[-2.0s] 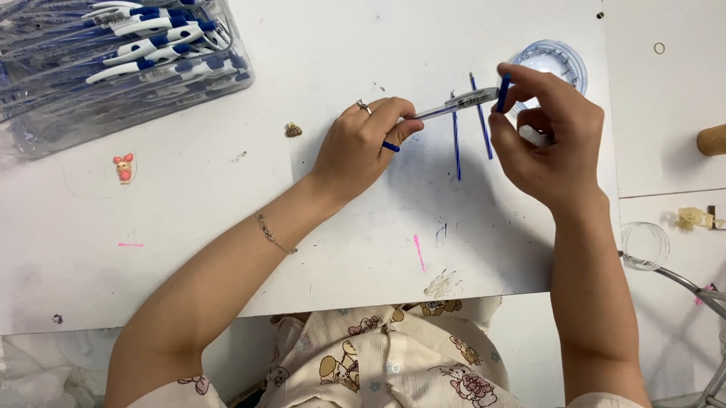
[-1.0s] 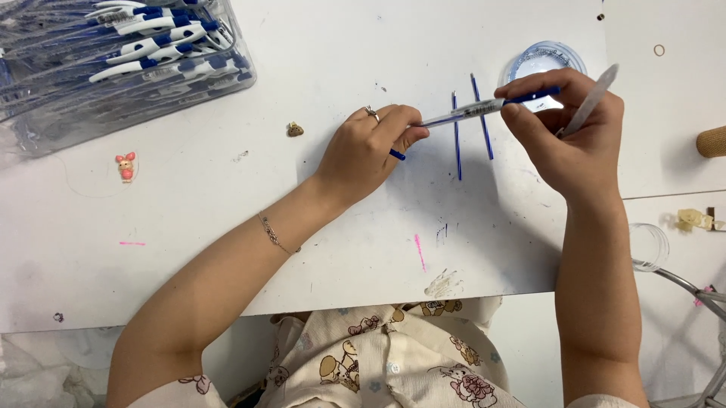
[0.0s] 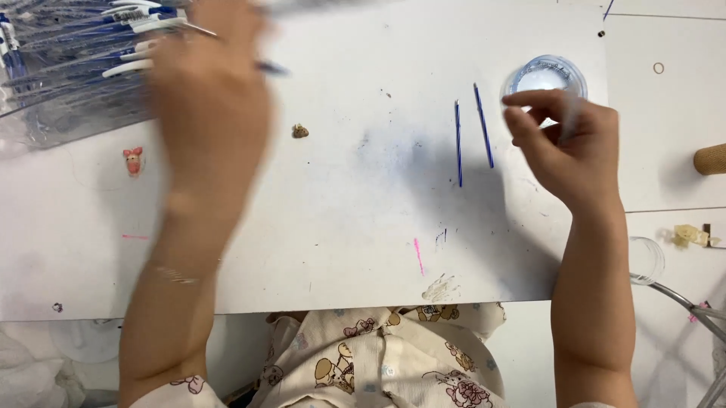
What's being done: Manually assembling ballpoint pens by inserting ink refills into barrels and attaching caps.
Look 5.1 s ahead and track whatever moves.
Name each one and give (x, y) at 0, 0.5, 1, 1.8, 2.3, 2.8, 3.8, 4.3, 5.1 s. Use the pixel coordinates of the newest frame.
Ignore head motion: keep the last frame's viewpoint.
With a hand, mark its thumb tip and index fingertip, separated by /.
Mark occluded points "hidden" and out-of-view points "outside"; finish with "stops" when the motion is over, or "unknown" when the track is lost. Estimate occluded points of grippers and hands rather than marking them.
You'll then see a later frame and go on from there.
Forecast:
clear pen barrel with white clip: (569, 118) (473, 126) (497, 143) (498, 138) (586, 79) (595, 86) (595, 103) (521, 122) (531, 72)
blue pen plunger: (272, 69) (313, 77) (353, 85) (406, 128) (426, 147) (431, 179) (425, 165) (421, 163) (410, 149)
blue ink refill: (458, 144) (458, 140) (440, 132) (439, 140) (438, 188) (444, 177) (457, 143) (453, 141) (439, 126)
left hand: (233, 38)/(251, 14) (119, 49)/(79, 12) (359, 75)/(382, 63) (425, 132)/(437, 132) (442, 184)/(423, 147) (415, 184)/(416, 179) (426, 171)/(445, 148) (432, 156)/(442, 143) (424, 152)/(431, 135)
right hand: (506, 115)/(508, 102) (459, 139)/(467, 132) (444, 147)/(447, 145) (441, 150)/(440, 149) (562, 118)/(568, 101) (572, 130)/(580, 121) (504, 112)/(508, 100) (451, 152)/(457, 128) (518, 94)/(509, 104)

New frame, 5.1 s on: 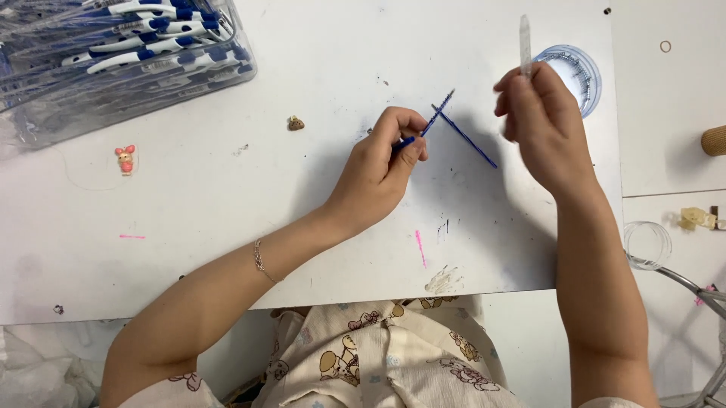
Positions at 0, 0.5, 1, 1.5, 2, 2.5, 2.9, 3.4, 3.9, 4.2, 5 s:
clear pen barrel with white clip: (525, 62) (567, 66) (516, 88) (501, 90) (514, 86) (519, 91) (500, 102) (495, 111) (223, 15) (92, 18) hidden
blue pen plunger: (404, 143) (419, 161) (421, 165) (389, 117) (422, 137) (427, 140) (428, 140) (433, 150) hidden hidden hidden
blue ink refill: (432, 119) (450, 143) (442, 153) (457, 110) hidden hidden hidden hidden hidden hidden hidden
blue ink refill: (465, 136) (465, 136) (465, 136) (465, 136) (465, 136) (465, 136) (465, 136) (465, 136) (441, 132) (513, 117) (659, 255)
left hand: (418, 146)/(424, 129) (430, 165)/(437, 154) (435, 169)/(436, 159) (386, 117)/(397, 111) (423, 143)/(434, 132) (423, 150)/(434, 131) (421, 141)/(420, 123) (428, 159)/(440, 138) (274, 24)/outside (86, 54)/(84, 42) (3, 86)/(33, 76)
right hand: (512, 85)/(503, 96) (585, 64)/(538, 57) (522, 86)/(488, 91) (523, 82)/(498, 84) (537, 77)/(512, 80) (518, 90)/(502, 92) (492, 110)/(477, 109) (507, 107)/(485, 108) (459, 142)/(457, 134) (523, 139)/(522, 120) (667, 250)/(673, 255)

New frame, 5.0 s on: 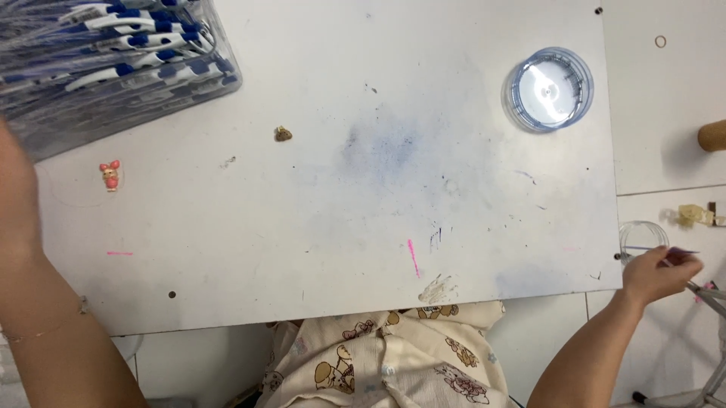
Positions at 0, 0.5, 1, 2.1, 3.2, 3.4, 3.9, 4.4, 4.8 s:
round clear blue dish of springs: (549, 90) (549, 90) (549, 90) (542, 64) (545, 62) (542, 63) (550, 57) stops
bunch of blue and white pens: hidden hidden hidden (114, 52) (211, 194) (213, 181) (200, 180) (180, 186) (176, 187)
left hand: outside/(18, 92) (12, 89)/(0, 54) (96, 90)/(72, 54) (92, 88)/(65, 61) (218, 165)/(217, 161) (231, 181)/(223, 145) (264, 207)/(271, 153) (292, 207)/(284, 168) (327, 155)/(318, 139)
right hand: (672, 243)/(678, 248) (642, 245)/(642, 246) unknown

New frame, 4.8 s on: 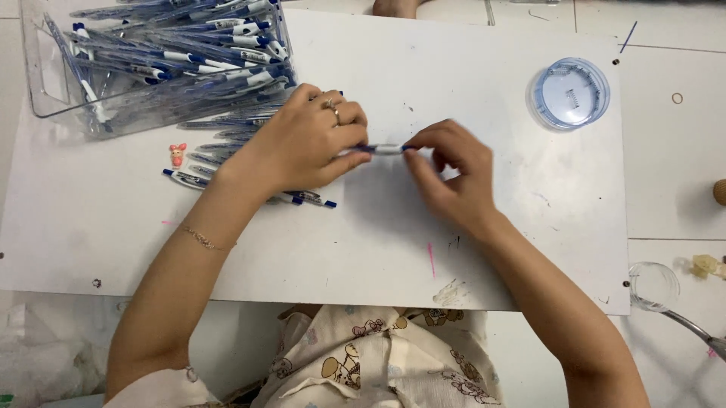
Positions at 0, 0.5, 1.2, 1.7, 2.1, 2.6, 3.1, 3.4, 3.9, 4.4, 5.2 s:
clear pen barrel with white clip: (369, 150) (365, 105) (374, 128) (372, 140) (378, 146) (402, 189) (388, 126) (397, 130) (406, 135) (412, 146) (413, 150)
blue pen plunger: (408, 148) (520, 92) (495, 102) stops
blue ink refill: hidden (458, 95) (428, 130) (425, 132) (456, 111) (462, 108) stops
left hand: (365, 156)/(358, 141) (356, 105)/(356, 99) (345, 108)/(360, 108) (368, 114)/(370, 108) (378, 121)/(369, 122) (410, 149)/(392, 153) (376, 124)/(380, 99) (388, 130)/(387, 116) (392, 131)/(397, 126) (402, 138)/(395, 137) (398, 125)/(395, 132)
right hand: (406, 148)/(406, 147) (539, 100)/(535, 98) (439, 138)/(434, 130) (454, 142)/(445, 134) (480, 131)/(472, 120) (420, 162)/(412, 151) (429, 143)/(427, 137) (430, 144)/(431, 139) (552, 101)/(560, 96) (447, 133)/(440, 131) (423, 158)/(419, 149)

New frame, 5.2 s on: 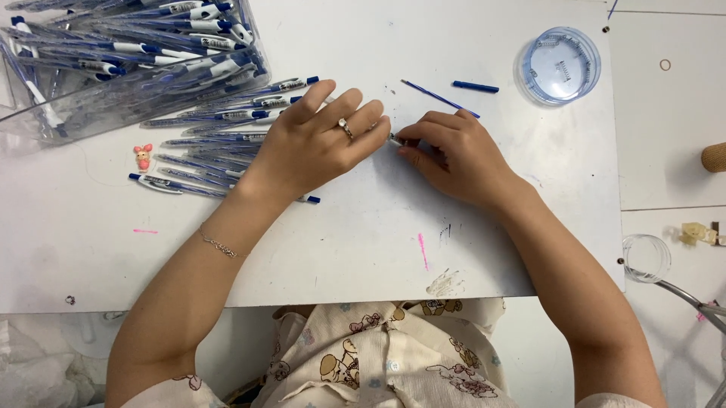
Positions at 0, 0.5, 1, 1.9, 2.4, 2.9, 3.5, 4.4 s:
clear pen barrel with white clip: (392, 138) (402, 71) (438, 46) (438, 46) (438, 46) (438, 46) (415, 50) (413, 51)
blue pen plunger: (475, 86) (475, 86) (475, 86) (469, 118) (468, 135) stops
blue ink refill: (440, 97) (440, 97) (440, 97) (433, 114) (446, 143) stops
clear pen barrel with white clip: hidden hidden hidden hidden (326, 99) (348, 113) (372, 128) (389, 149)
blue pen plunger: hidden hidden hidden hidden hidden hidden (387, 128) (403, 148)
left hand: (375, 114)/(372, 121) (304, 99)/(307, 87) (302, 98)/(294, 73) (295, 105)/(306, 95) (338, 87)/(358, 86) (376, 119)/(371, 119) (363, 125)/(371, 121) (394, 139)/(377, 148)
right hand: (404, 146)/(399, 136) (429, 106)/(435, 109) (497, 61)/(501, 53) (454, 122)/(451, 115) (471, 116)/(471, 108) (482, 115)/(481, 98) (444, 101)/(440, 84) (409, 144)/(412, 146)

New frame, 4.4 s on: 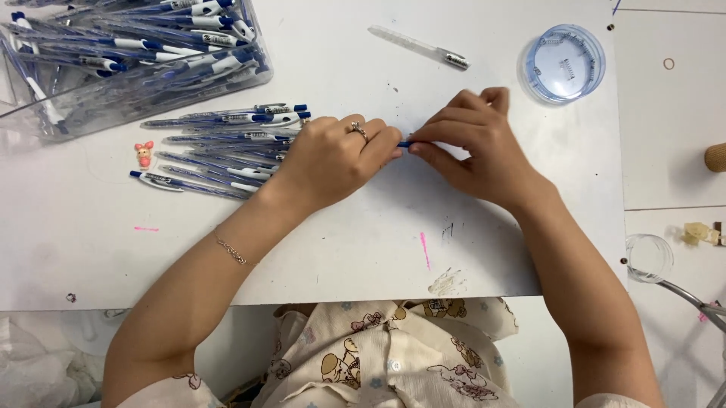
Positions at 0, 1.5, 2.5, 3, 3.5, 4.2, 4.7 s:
clear pen barrel with white clip: (391, 145) (289, 91) (293, 105) (321, 122) (335, 108) (414, 68) (413, 54)
blue pen plunger: (405, 144) hidden hidden (482, 133) stops
blue ink refill: hidden (423, 132) (434, 124) (439, 128) (444, 131) stops
left hand: (397, 134)/(379, 143) (378, 114)/(373, 124) (383, 118)/(375, 141) (402, 138)/(406, 143) (387, 122)/(419, 119) (291, 102)/(295, 92) (293, 112)/(303, 104)
right hand: (412, 140)/(414, 142) (422, 146)/(425, 142) (457, 121)/(442, 127) (435, 118)/(413, 131) (530, 65)/(530, 42) (458, 85)/(461, 81) (459, 74)/(462, 64)

